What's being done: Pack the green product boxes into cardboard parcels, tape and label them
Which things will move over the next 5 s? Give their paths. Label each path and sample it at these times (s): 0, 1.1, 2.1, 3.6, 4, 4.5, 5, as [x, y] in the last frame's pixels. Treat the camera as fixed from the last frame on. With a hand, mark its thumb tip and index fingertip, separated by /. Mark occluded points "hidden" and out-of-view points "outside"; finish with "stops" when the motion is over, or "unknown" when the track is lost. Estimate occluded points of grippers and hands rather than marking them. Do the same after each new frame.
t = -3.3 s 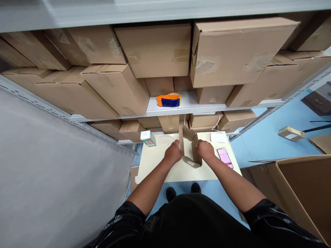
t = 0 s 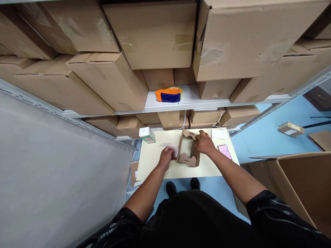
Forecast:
small brown cardboard box with white label: [189, 148] [187, 148] [181, 147] [183, 158] stops
left hand: [175, 148]/[173, 149] [178, 160]/[185, 150] [177, 161]/[180, 153] [171, 155]/[173, 152] [173, 155]/[174, 153] stops
right hand: [197, 144]/[196, 139] [191, 142]/[190, 133] [185, 140]/[186, 131] [195, 153]/[198, 151] [195, 152]/[198, 152] [193, 141]/[194, 139] [174, 107]/[175, 102]

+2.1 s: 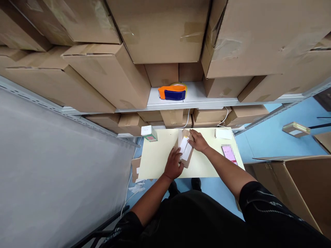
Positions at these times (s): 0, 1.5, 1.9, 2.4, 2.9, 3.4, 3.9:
small brown cardboard box with white label: [185, 147] [186, 158] stops
orange and blue tape dispenser: [172, 92] [172, 92] [172, 92] [172, 92] [172, 92] [170, 93] [176, 98]
left hand: [181, 162]/[183, 154] [174, 155]/[176, 152] [176, 155]/[176, 153] [176, 156]/[178, 152] [176, 156]/[179, 152] [176, 156]/[179, 153] [175, 154]/[178, 149]
right hand: [189, 140]/[190, 131] [199, 153]/[201, 152] [199, 153]/[201, 152] [197, 142]/[198, 139] [179, 105]/[179, 100] [174, 96]/[175, 91] [181, 103]/[181, 101]

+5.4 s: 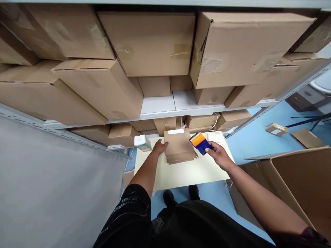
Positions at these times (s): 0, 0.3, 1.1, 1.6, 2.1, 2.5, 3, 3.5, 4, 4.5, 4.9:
small brown cardboard box with white label: [179, 146] [179, 143] [180, 148] [177, 154] [177, 154] [173, 155] stops
orange and blue tape dispenser: [201, 143] [205, 146] [199, 146] [196, 148] [197, 150] [185, 147] [183, 147] [183, 148] [181, 150] stops
left hand: [169, 142]/[163, 139] [172, 138]/[168, 134] [170, 159]/[169, 153] [173, 161]/[169, 152] [173, 158]/[174, 150] [171, 153]/[173, 150] [174, 150]/[175, 151] [167, 147]/[166, 148] [165, 144]/[169, 151] [167, 148]/[166, 153] [163, 147]/[163, 152]
right hand: [206, 148]/[204, 146] [209, 150]/[208, 149] [204, 151]/[201, 150] [202, 153]/[199, 151] [203, 154]/[199, 153] [191, 149]/[189, 149] [187, 147]/[186, 148] [188, 148]/[186, 149] [186, 149]/[183, 149] stops

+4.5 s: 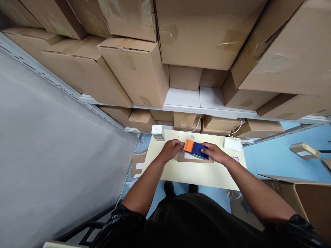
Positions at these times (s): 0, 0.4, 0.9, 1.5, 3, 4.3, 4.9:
small brown cardboard box with white label: [191, 156] [191, 156] [191, 156] [191, 156] [196, 147] [202, 146] [205, 146]
orange and blue tape dispenser: [196, 149] [195, 149] [197, 149] [200, 149] [201, 149] [203, 149] [212, 149]
left hand: [183, 144]/[181, 148] [179, 142]/[178, 146] [165, 144]/[165, 146] [173, 146]/[173, 149] [187, 155]/[187, 136] [191, 158]/[194, 140] [190, 159]/[190, 141]
right hand: [201, 150]/[198, 148] [200, 149]/[197, 149] [201, 148]/[199, 150] [205, 148]/[204, 149] [206, 148]/[205, 149] [203, 149]/[208, 149] [213, 149]/[219, 152]

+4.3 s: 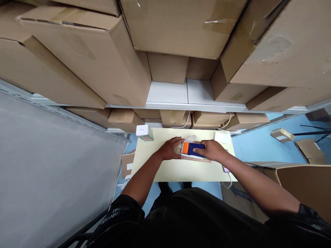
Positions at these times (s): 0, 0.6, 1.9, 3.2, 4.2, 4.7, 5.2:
small brown cardboard box with white label: [191, 152] [195, 152] [212, 152] [219, 148] [218, 146] [218, 147] [219, 149]
orange and blue tape dispenser: [193, 149] [203, 149] [216, 151] [229, 150] [224, 151] [221, 151] [220, 151]
left hand: [182, 159]/[184, 139] [181, 160]/[180, 140] [194, 160]/[195, 141] stops
right hand: [194, 149]/[198, 148] [204, 149]/[210, 150] [217, 150]/[223, 154] [230, 149]/[234, 152] [225, 150]/[228, 151] [220, 150]/[225, 150] [216, 149]/[222, 148]

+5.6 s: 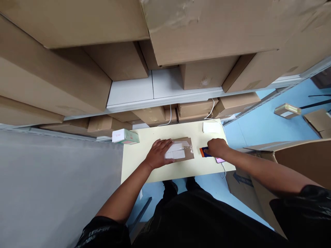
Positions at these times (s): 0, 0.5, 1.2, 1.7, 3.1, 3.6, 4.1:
small brown cardboard box with white label: [178, 149] [179, 149] [179, 147] [179, 149] [170, 152] stops
orange and blue tape dispenser: [207, 152] [208, 140] [203, 154] [205, 158] [207, 164] stops
left hand: [175, 160]/[174, 141] [175, 160]/[175, 141] [169, 163]/[174, 144] [170, 164]/[174, 144] [152, 163]/[152, 151] [155, 169]/[153, 158] [150, 170]/[149, 160]
right hand: [204, 149]/[210, 147] [208, 138]/[216, 142] [205, 159]/[208, 159] [201, 164]/[203, 163] [188, 157]/[188, 150] [189, 162]/[188, 154] [192, 164]/[191, 158]

